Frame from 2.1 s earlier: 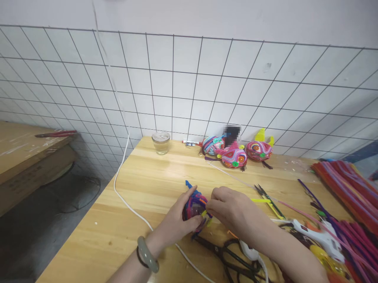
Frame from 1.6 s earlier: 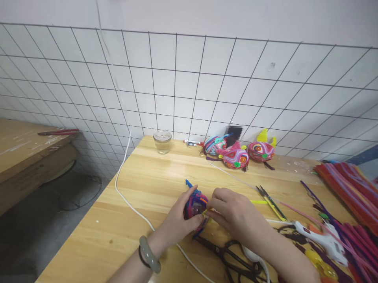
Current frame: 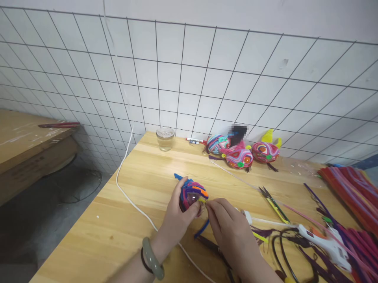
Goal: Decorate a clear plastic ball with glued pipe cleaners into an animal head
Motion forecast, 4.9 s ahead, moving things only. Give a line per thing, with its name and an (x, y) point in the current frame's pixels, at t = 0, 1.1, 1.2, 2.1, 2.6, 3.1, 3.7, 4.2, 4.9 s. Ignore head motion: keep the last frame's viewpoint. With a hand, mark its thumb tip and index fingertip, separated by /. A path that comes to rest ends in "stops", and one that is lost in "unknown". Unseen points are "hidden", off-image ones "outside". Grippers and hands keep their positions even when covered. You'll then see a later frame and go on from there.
clear plastic ball with blue ears and orange stripe: (193, 197) (191, 196) (191, 195) (186, 190) (184, 188) (200, 190) (230, 180) (233, 177) (228, 179)
yellow pipe cleaner: (236, 222) (232, 225) (233, 224) (208, 215) (193, 202) (207, 201) (236, 190) (239, 186) (230, 185)
left hand: (201, 200)/(188, 178) (196, 196)/(183, 179) (196, 195)/(182, 179) (189, 194)/(171, 174) (189, 195)/(170, 174) (206, 199)/(183, 173) (242, 190)/(213, 160) (237, 183)/(217, 156) (233, 175)/(221, 166)
right hand: (209, 208)/(203, 208) (205, 207)/(196, 209) (205, 207)/(197, 209) (205, 213)/(210, 193) (196, 204)/(200, 178) (217, 203)/(204, 177) (250, 191)/(232, 165) (255, 185)/(242, 159) (243, 183)/(244, 159)

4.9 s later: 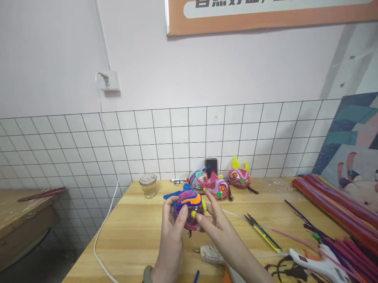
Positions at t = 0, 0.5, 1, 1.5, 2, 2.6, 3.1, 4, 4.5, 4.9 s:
clear plastic ball with blue ears and orange stripe: (188, 209) (193, 205) (193, 206) (193, 209) (192, 216) (192, 219) (193, 220) (193, 217) stops
yellow pipe cleaner: (194, 215) (197, 214) (200, 214) (203, 220) (204, 227) (202, 230) stops
left hand: (185, 203)/(181, 199) (178, 200)/(183, 199) (176, 199)/(181, 195) (158, 190)/(163, 182) (183, 207)/(179, 189) (195, 222)/(191, 200) (199, 227)/(193, 201) (197, 224)/(188, 193) stops
right hand: (196, 209)/(205, 188) (202, 209)/(207, 184) (205, 211)/(208, 183) (207, 214)/(207, 186) (207, 222)/(205, 190) (205, 227)/(203, 194) stops

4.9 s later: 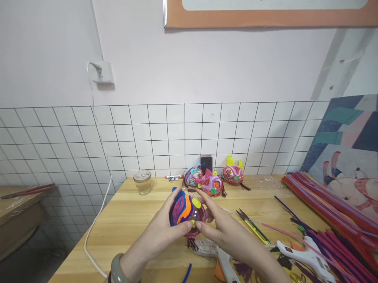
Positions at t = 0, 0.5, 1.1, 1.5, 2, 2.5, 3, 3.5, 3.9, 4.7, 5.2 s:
clear plastic ball with blue ears and orange stripe: (188, 211) (185, 212) (179, 204) (181, 204) (182, 205) (182, 205) (182, 205) (183, 207) stops
yellow pipe cleaner: (194, 224) (192, 222) (215, 208) (219, 213) (220, 214) (220, 214) (220, 214) (219, 214) (220, 208) (223, 206) (214, 212)
left hand: (192, 220)/(181, 188) (191, 217)/(175, 186) (186, 206)/(174, 186) (187, 205)/(169, 184) (189, 205)/(167, 186) (189, 204)/(168, 186) (189, 204)/(168, 188) (190, 206)/(168, 189) (192, 209)/(172, 189) (195, 213)/(175, 190) (194, 211)/(174, 189)
right hand: (198, 224)/(198, 190) (198, 220)/(198, 189) (196, 215)/(191, 211) (196, 214)/(191, 214) (197, 213)/(192, 213) (197, 214)/(191, 213) (197, 216)/(192, 212) (197, 215)/(191, 215) (204, 211)/(195, 212) (206, 212)/(198, 214) (204, 214)/(199, 206)

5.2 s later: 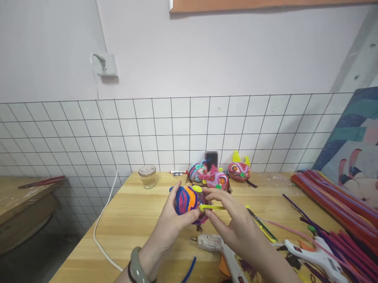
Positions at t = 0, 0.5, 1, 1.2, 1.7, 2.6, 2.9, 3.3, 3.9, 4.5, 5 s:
right hand: (210, 209)/(205, 201) (210, 210)/(206, 211) (208, 212)/(205, 212) (207, 212)/(205, 212) (206, 211)/(204, 212) (207, 210)/(203, 212) (205, 209)/(201, 212) stops

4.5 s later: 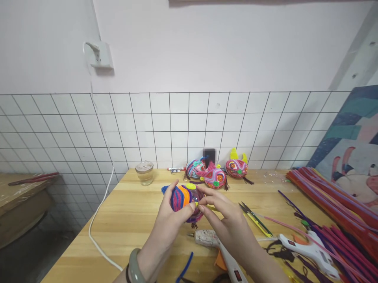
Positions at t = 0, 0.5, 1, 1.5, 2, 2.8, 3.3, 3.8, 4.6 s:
yellow pipe cleaner: (213, 208) (214, 208) (232, 208) (213, 209) (198, 205) (199, 205) (198, 206) (198, 205) (201, 237)
left hand: (195, 198)/(177, 181) (194, 198)/(175, 181) (194, 195)/(172, 179) (192, 197)/(169, 177) (195, 199)/(168, 176) (194, 202)/(168, 178) stops

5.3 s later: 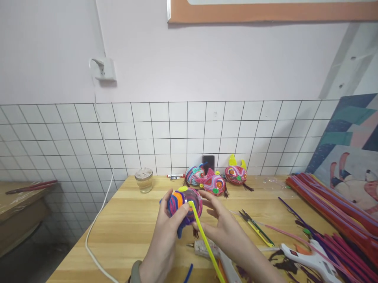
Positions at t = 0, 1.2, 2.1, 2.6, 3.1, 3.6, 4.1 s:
clear plastic ball with blue ears and orange stripe: (184, 205) (195, 228) (183, 210) (181, 207) (185, 212) stops
yellow pipe cleaner: (207, 244) (240, 261) (245, 234) (247, 231) (249, 222) (246, 223) (241, 217)
left hand: (185, 200)/(172, 188) (196, 224)/(178, 185) (189, 211)/(170, 177) (188, 211)/(169, 175) (190, 214)/(173, 177) stops
right hand: (194, 220)/(196, 193) (200, 253)/(193, 203) (203, 232)/(200, 202) (209, 231)/(204, 212) (210, 224)/(204, 215) (213, 225)/(211, 216) (204, 223)/(199, 214)

